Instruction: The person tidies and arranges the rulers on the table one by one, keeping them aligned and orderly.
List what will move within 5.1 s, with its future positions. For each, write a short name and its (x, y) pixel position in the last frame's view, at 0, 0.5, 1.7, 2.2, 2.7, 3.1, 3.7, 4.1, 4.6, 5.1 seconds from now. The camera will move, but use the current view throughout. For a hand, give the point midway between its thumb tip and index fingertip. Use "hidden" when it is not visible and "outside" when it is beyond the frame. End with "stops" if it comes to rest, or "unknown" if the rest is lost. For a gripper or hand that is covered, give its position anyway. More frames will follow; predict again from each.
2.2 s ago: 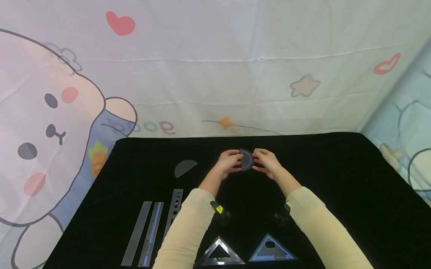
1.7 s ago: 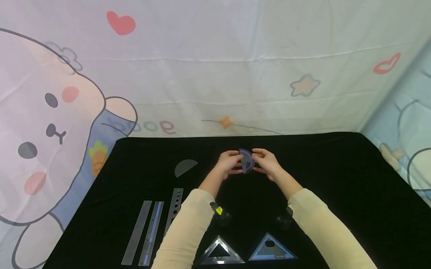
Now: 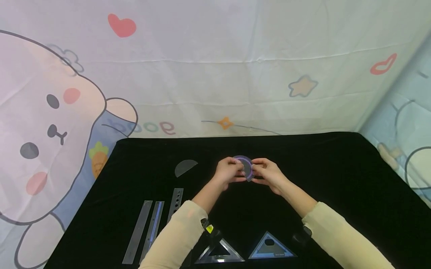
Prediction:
clear protractor with purple arc: (245, 167) (248, 170) (257, 187) (262, 191) (271, 200) (279, 207) (289, 216) (296, 222) (305, 229) (313, 238)
left hand: (239, 163) (242, 166) (247, 179) (252, 183) (260, 191) (267, 198) (277, 207) (284, 212) (291, 218) (298, 225)
right hand: (248, 161) (251, 165) (256, 177) (264, 182) (273, 190) (279, 196) (288, 204) (294, 209) (302, 216) (310, 223)

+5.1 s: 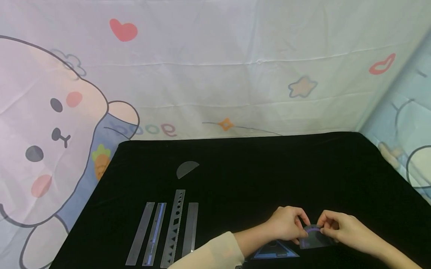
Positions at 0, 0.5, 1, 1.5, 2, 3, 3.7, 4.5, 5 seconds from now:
clear protractor with purple arc: (315, 238) (317, 243) (319, 245) stops
left hand: (300, 225) (304, 229) (306, 232) (305, 233) (304, 233) (289, 221) (255, 196) (213, 171) (194, 167)
right hand: (312, 223) (315, 229) (318, 232) (317, 233) (316, 233) (306, 218) (290, 202) (277, 186) (267, 174)

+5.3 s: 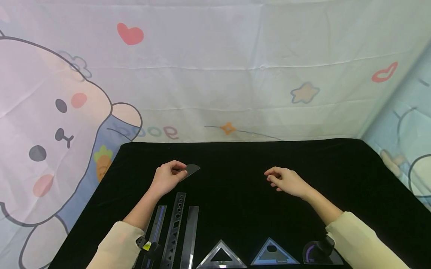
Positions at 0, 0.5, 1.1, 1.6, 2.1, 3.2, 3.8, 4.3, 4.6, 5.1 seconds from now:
left hand: (186, 168) (178, 167) (173, 165) (172, 163) (178, 158) (179, 156) (183, 157) (186, 159) (188, 161) (191, 164)
right hand: (262, 173) (251, 168) (235, 168) (224, 167) (215, 165) (203, 165) (202, 165) (202, 165) stops

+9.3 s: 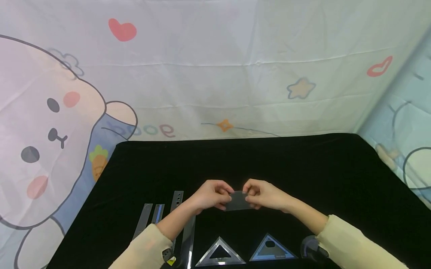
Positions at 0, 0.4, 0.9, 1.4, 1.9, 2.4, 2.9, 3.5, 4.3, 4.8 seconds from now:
plain clear protractor: (238, 201) (252, 201) (270, 203) (287, 205) (306, 211) (323, 219) (338, 227) (353, 238) (359, 245) (359, 245)
left hand: (230, 193) (243, 193) (258, 193) (274, 196) (290, 203) (307, 211) (321, 218) (336, 227) (343, 231) (342, 231)
right hand: (242, 193) (255, 192) (271, 193) (286, 196) (303, 200) (320, 208) (334, 216) (349, 224) (356, 231) (356, 230)

